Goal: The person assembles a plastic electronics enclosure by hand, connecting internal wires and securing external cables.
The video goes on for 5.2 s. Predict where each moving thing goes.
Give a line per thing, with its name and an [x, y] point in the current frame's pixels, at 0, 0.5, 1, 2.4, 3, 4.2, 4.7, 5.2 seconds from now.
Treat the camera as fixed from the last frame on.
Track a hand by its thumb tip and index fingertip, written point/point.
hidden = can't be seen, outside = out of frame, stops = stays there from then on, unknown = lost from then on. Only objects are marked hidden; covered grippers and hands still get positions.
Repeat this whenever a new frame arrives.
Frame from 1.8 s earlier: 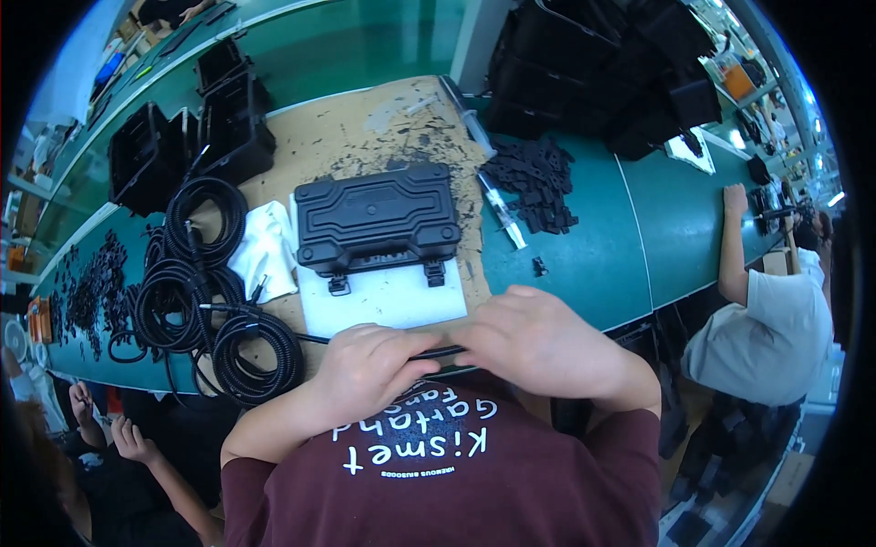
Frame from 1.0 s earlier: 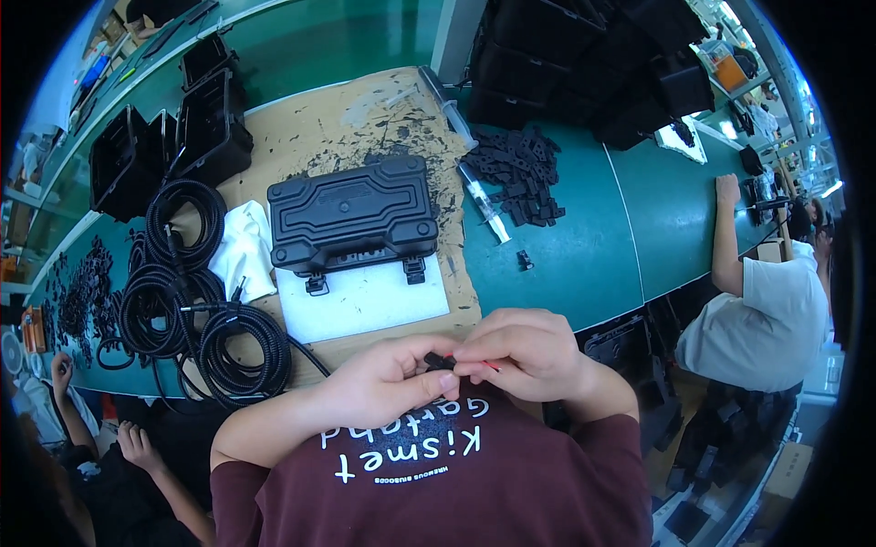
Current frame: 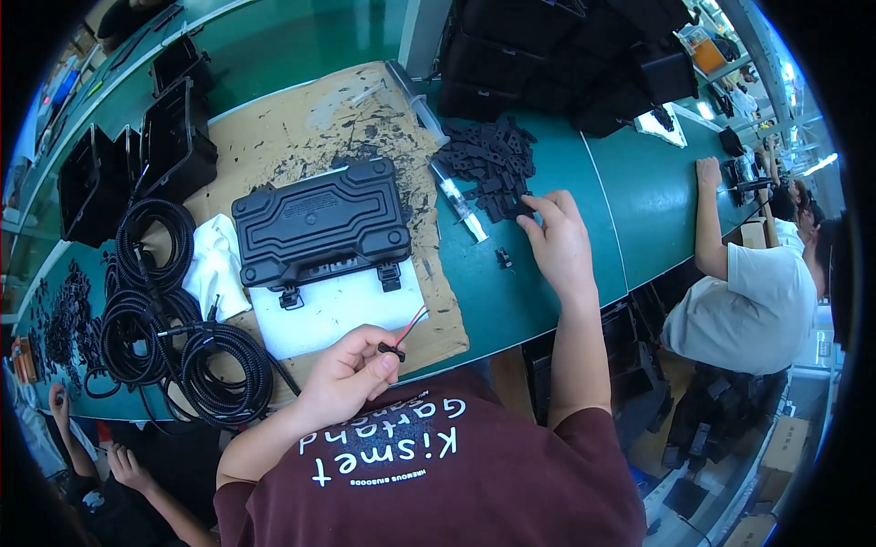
small black plastic bracket: [523, 209] [484, 267] [400, 339] [401, 305] [394, 296] [384, 290] [377, 304] [381, 296]
right hand: [529, 217]/[533, 204] [504, 250]/[498, 241] [418, 337]/[407, 311] [428, 318]/[421, 306] [423, 313]/[411, 288] [413, 321]/[400, 305] [412, 322]/[399, 305] [412, 324]/[405, 312]

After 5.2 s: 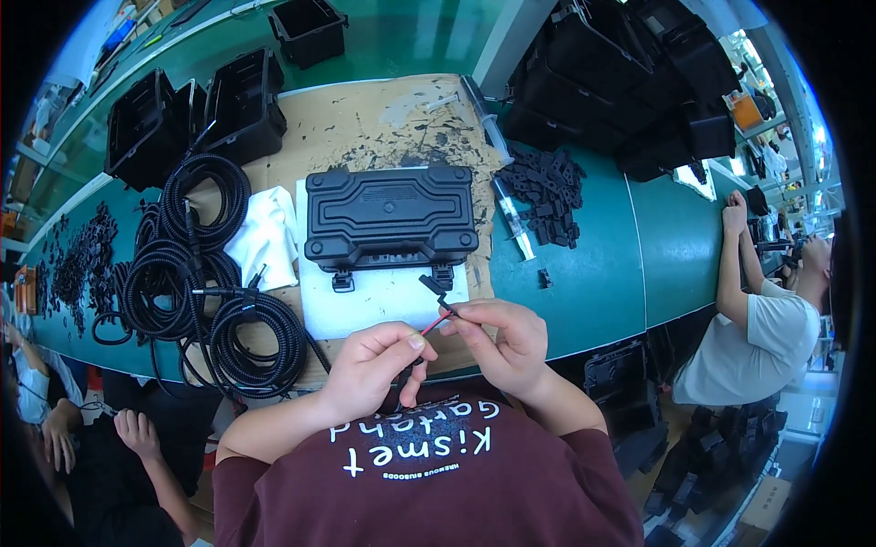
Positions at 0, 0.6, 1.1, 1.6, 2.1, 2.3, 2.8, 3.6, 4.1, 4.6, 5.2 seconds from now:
small black plastic bracket: [438, 293] [442, 294] [419, 349] [418, 373] [412, 373] [409, 373] [406, 377] [460, 316] [460, 299] [447, 309] [453, 302]
left hand: [414, 337]/[432, 357] [414, 336]/[430, 356] [419, 365]/[442, 351] [430, 397]/[433, 383] [431, 394]/[430, 373] [431, 394]/[430, 372] [432, 399]/[423, 366] [435, 395]/[444, 358] [427, 367]/[443, 364] [428, 356]/[436, 367] [429, 357]/[433, 367]
right hand: [461, 323]/[459, 310] [455, 328]/[459, 319] [449, 352]/[449, 342] [449, 375]/[450, 366] [447, 384]/[442, 372] [443, 383]/[441, 373] [441, 386]/[439, 374] [491, 328]/[494, 316] [486, 324]/[489, 301] [478, 328]/[477, 313] [480, 329]/[481, 318]

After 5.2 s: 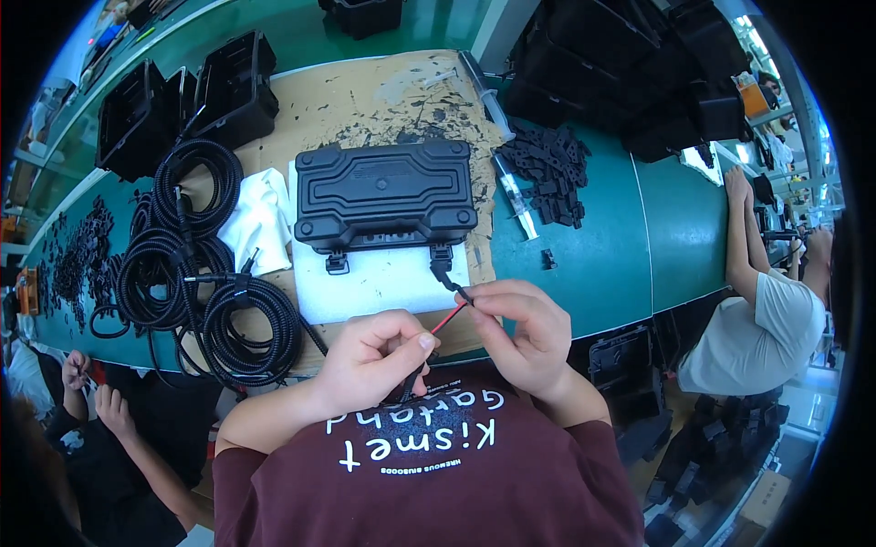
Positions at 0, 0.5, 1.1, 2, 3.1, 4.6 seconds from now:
small black plastic bracket: [450, 283] [441, 303] [441, 294] [416, 331] [405, 369] [387, 306]
glue syringe with black tip: [516, 197] [516, 197] [516, 197] [516, 197] [516, 197] [539, 279]
left hand: [426, 341]/[431, 352] [427, 342]/[428, 354] [421, 349]/[429, 354] [427, 372]/[414, 286] [432, 396]/[420, 366] [405, 339]/[403, 327]
right hand: [479, 311]/[481, 300] [477, 317]/[480, 305] [469, 313]/[476, 301] [451, 345]/[452, 334] [445, 381]/[442, 367] [593, 359]/[575, 289]

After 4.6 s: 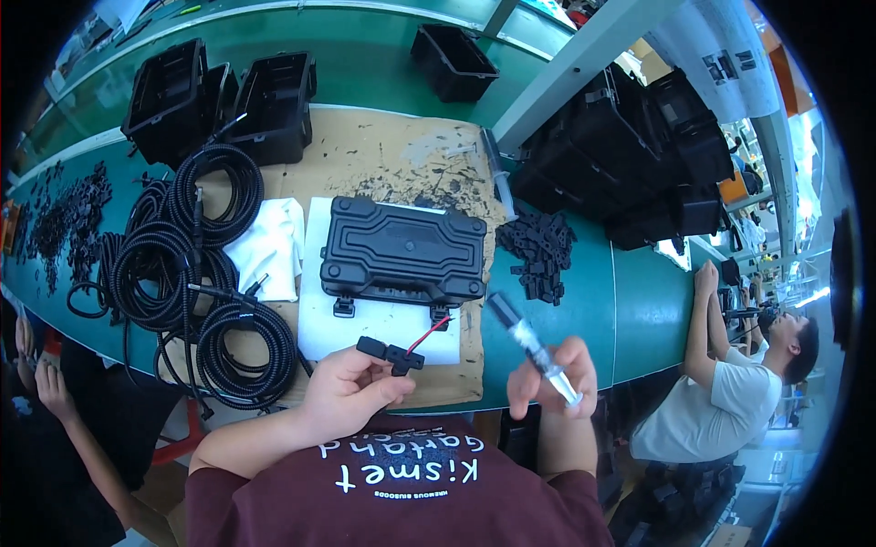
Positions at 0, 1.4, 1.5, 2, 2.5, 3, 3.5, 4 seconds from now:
small black plastic bracket: [390, 354] [386, 358] [387, 361] [389, 367] [392, 372] [394, 372] [408, 365] [416, 383]
glue syringe with black tip: [534, 347] [458, 429] [457, 430] [461, 430] [469, 426] [479, 426] [484, 426] [486, 428]
left hand: [403, 386]/[401, 375] [403, 382]/[400, 360] [404, 381]/[400, 359] [404, 382]/[403, 355] [405, 386]/[407, 362] [400, 398]/[388, 373] [396, 397]/[396, 373] [391, 398]/[403, 385]
right hand: [568, 415]/[561, 357] [539, 507]/[488, 478] [537, 509]/[486, 479] [546, 504]/[491, 478] [560, 494]/[506, 469] [574, 485]/[517, 464] [582, 477]/[526, 462] [587, 470]/[529, 460]

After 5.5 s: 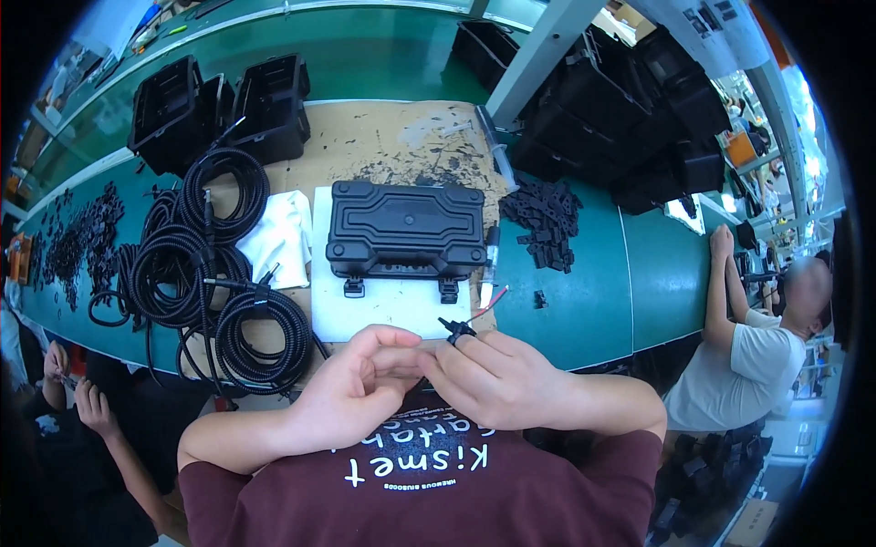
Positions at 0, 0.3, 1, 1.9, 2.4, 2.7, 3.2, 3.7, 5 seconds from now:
black corrugated cable coil with red wire end: [298, 339] [300, 323] [348, 360] [341, 352] [343, 351] [338, 343] stops
small black plastic bracket: [457, 328] [458, 310] [461, 277] [427, 257] [430, 258] [422, 242] [422, 259] [424, 260] hidden
left hand: [402, 380]/[413, 331] [344, 316]/[346, 240] [348, 262]/[372, 171] [355, 255]/[369, 169] [358, 262]/[372, 170] [358, 240]/[366, 166] [357, 267]/[371, 176] [358, 271]/[370, 180] [374, 274]/[401, 229]
right hand: [460, 381]/[445, 358] [476, 363]/[470, 348] [500, 290]/[510, 288] [452, 266]/[458, 251] [463, 271]/[465, 256] [454, 234]/[466, 221] [460, 263]/[457, 249] [474, 252]/[460, 247] [463, 269]/[455, 255]

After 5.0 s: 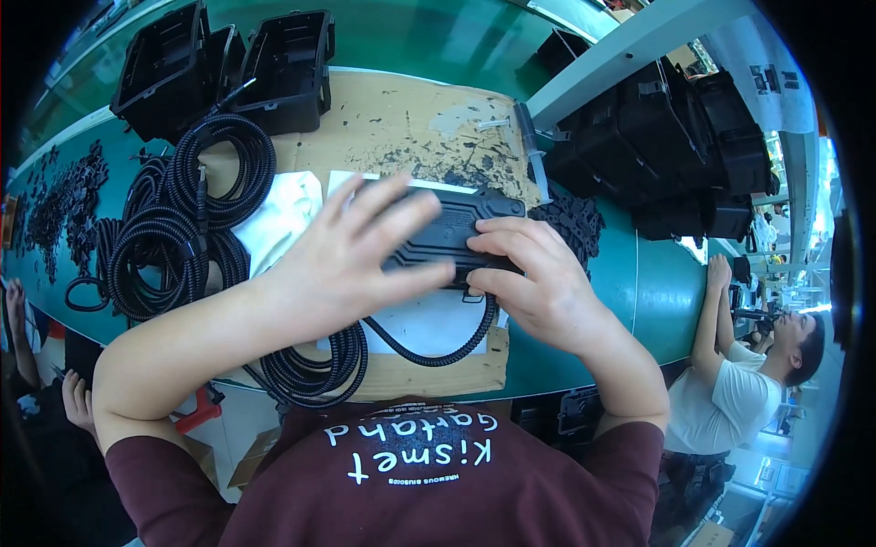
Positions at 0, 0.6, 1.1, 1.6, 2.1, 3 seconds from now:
left hand: [391, 284]/[432, 242] [409, 294]/[419, 285] [417, 293]/[422, 278] [406, 294]/[418, 277] [401, 291]/[419, 278] [368, 285]/[400, 194]
right hand: [492, 292]/[487, 277] [480, 301]/[472, 281] [479, 295]/[476, 277] [478, 290]/[473, 277] stops

